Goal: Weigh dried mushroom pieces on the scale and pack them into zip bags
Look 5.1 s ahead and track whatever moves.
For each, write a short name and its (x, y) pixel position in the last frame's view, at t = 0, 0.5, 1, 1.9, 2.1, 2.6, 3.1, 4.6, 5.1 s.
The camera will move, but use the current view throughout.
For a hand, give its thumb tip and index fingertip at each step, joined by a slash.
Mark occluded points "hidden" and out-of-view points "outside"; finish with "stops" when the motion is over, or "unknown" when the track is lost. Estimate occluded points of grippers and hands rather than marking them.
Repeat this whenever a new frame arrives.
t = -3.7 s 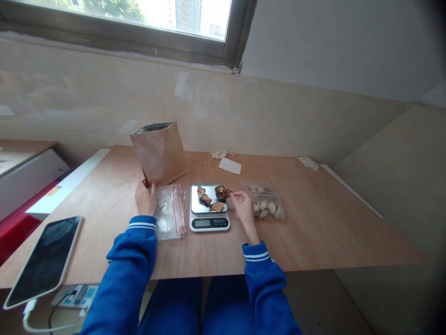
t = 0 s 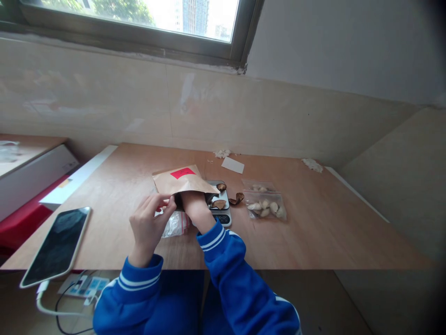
brown kraft paper pouch: (183, 181) (183, 181) (174, 160) (171, 152) stops
clear zip bag with red seal: (174, 221) (174, 221) (174, 221) (168, 204) (168, 204) (167, 205) (166, 207) (168, 188) (165, 188)
broad tan and dark mushroom piece: (219, 204) (219, 204) (219, 204) (219, 204) (219, 204) (219, 204) (219, 204) (219, 204) (227, 207)
left hand: (171, 199)/(170, 201) (168, 191)/(166, 193) (146, 149)/(148, 146) (184, 213)/(177, 218) (182, 214)/(178, 219) (181, 214)/(180, 217) (180, 215)/(179, 221) (160, 193)/(162, 203) (159, 196)/(162, 205)
right hand: (175, 186)/(171, 181) (184, 199)/(181, 197) (206, 203)/(201, 202) (228, 228)/(223, 226) (229, 229)/(224, 227) (224, 230)/(219, 229) (224, 211)/(218, 209) (219, 207)/(217, 198) (227, 209)/(225, 203)

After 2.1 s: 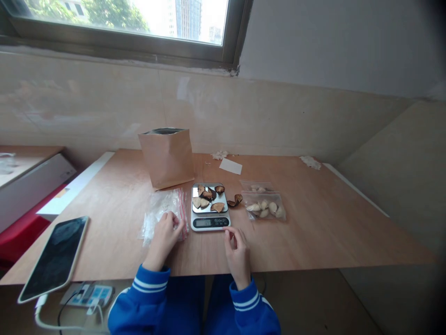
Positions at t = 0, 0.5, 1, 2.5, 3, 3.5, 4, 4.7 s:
clear zip bag with red seal: (166, 210) (165, 212) (164, 213) (164, 195) stops
broad tan and dark mushroom piece: (217, 207) (217, 207) (217, 207) (217, 207) (226, 210) hidden hidden (237, 218)
dark narrow mushroom piece: (211, 194) (211, 194) (211, 194) (211, 194) (211, 194) (211, 194) (214, 193) (245, 210)
left hand: (181, 219)/(177, 224) (181, 218)/(179, 222) (179, 220)/(179, 226) (158, 199)/(161, 209) stops
right hand: (229, 232)/(223, 230) (224, 234)/(218, 233) (223, 215)/(217, 213) (218, 211)/(215, 201) (226, 212)/(224, 206) (226, 199)/(222, 189) (215, 196)/(211, 191) (255, 216)/(244, 210)

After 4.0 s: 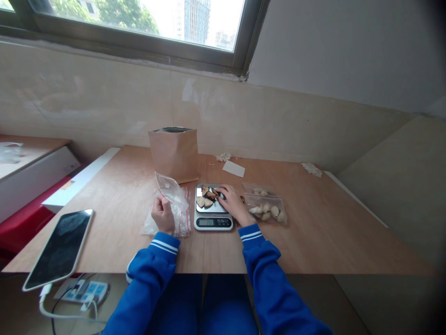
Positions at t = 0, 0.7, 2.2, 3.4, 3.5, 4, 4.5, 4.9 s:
zip bag of pale slices: (268, 210) (268, 210) (268, 210) (268, 210) (268, 210) (268, 210) (276, 210) (281, 217)
small cupped mushroom piece: (224, 191) (224, 191) (224, 191) (224, 191) (224, 191) (224, 190) (233, 199) (233, 199)
dark narrow mushroom piece: (217, 194) (248, 212) hidden (245, 212) stops
right hand: (218, 196)/(214, 192) (256, 219)/(245, 212) (243, 214)/(236, 207) (241, 223)/(239, 213) (241, 223)/(240, 212) (231, 190)/(222, 190) (247, 204)/(243, 204) (246, 215)/(244, 210)

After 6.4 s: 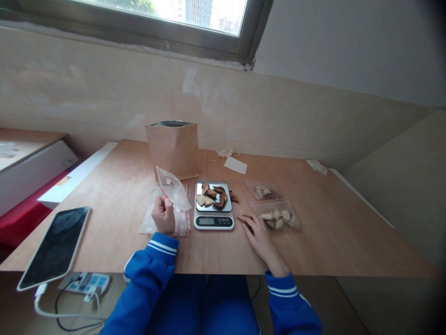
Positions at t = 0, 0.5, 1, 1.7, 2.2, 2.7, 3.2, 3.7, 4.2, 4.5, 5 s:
clear zip bag with red seal: (173, 188) (172, 187) (173, 189) (173, 188) (185, 193) stops
broad tan and dark mushroom piece: (247, 224) (238, 189) (226, 188) (221, 188) (221, 188) (221, 188) (225, 189) stops
dark narrow mushroom piece: (219, 190) (219, 190) (219, 190) (219, 190) (218, 190) (218, 191) (217, 191) (220, 177) (239, 213) stops
left hand: (167, 199)/(169, 208) (167, 198)/(169, 207) (167, 199)/(169, 207) (168, 199)/(169, 208) (179, 205)/(178, 213) stops
right hand: (244, 223)/(237, 218) (238, 186)/(234, 180) (228, 182)/(228, 180) (243, 194)/(237, 193) (222, 199)/(215, 198) (225, 190)/(218, 187) (219, 187)/(217, 186) (224, 177)/(225, 178) (243, 210)/(242, 211) (243, 196)/(237, 193) (242, 203)/(234, 197)

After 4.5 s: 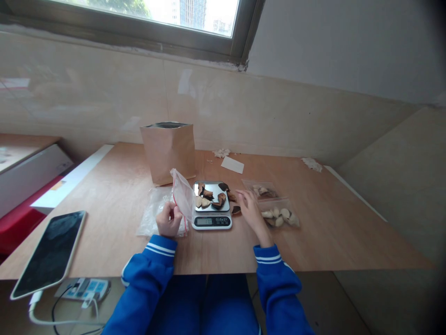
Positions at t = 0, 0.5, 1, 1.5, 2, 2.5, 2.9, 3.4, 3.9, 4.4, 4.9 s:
clear zip bag with red seal: (182, 195) (181, 194) (181, 194) (182, 194) (182, 194) (182, 194) (181, 194) (177, 195) (186, 189) (170, 189) (178, 193)
left hand: (176, 208)/(176, 215) (174, 208)/(175, 215) (175, 208)/(176, 216) (176, 209)/(176, 216) (177, 208)/(176, 215) (176, 208)/(176, 216) (175, 208)/(175, 216) (171, 210)/(173, 216) (185, 206)/(182, 215) (160, 195)/(162, 204) (168, 195)/(171, 203)
right hand: (240, 195)/(235, 192) (239, 202)/(231, 197) (223, 186)/(223, 184) (219, 183)/(215, 183) (225, 180)/(217, 179) (215, 182)/(209, 183) (242, 175)/(233, 173) (259, 186)/(251, 186) (194, 193)/(196, 198) (233, 192)/(229, 189) (220, 206)/(217, 199)

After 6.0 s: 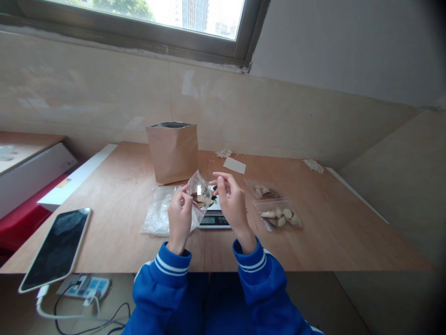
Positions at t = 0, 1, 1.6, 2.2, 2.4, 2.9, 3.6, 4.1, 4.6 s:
clear zip bag with red seal: (198, 196) (191, 189) (192, 191) (190, 194) (186, 194) (186, 194) (186, 193) (186, 194) (188, 196)
curled dark mushroom piece: (197, 200) (191, 194) (189, 194) (187, 196) hidden hidden hidden hidden hidden
broad tan and dark mushroom piece: (219, 189) (219, 189) hidden hidden hidden hidden (220, 189) (209, 179) (190, 194)
pale lobed mushroom piece: hidden (206, 201) (195, 194) (192, 197) (186, 199) (187, 198) (186, 196) (186, 197) hidden
folded brown mushroom piece: hidden hidden hidden hidden (203, 186) (206, 175) (185, 189) (186, 191) hidden
left hand: (189, 193)/(195, 197) (177, 191)/(183, 185) (182, 195)/(186, 198) (177, 195)/(183, 198) (173, 197)/(180, 198) (174, 196)/(179, 201) (174, 196)/(179, 199) (175, 195)/(180, 199) (175, 197)/(179, 203)
right hand: (219, 178)/(213, 176) (201, 205)/(206, 200) (195, 172)/(199, 174) (209, 172)/(203, 169) (206, 186)/(199, 182) (208, 179)/(208, 173) (222, 193)/(220, 186) (212, 186)/(212, 179) (194, 197)/(189, 205)

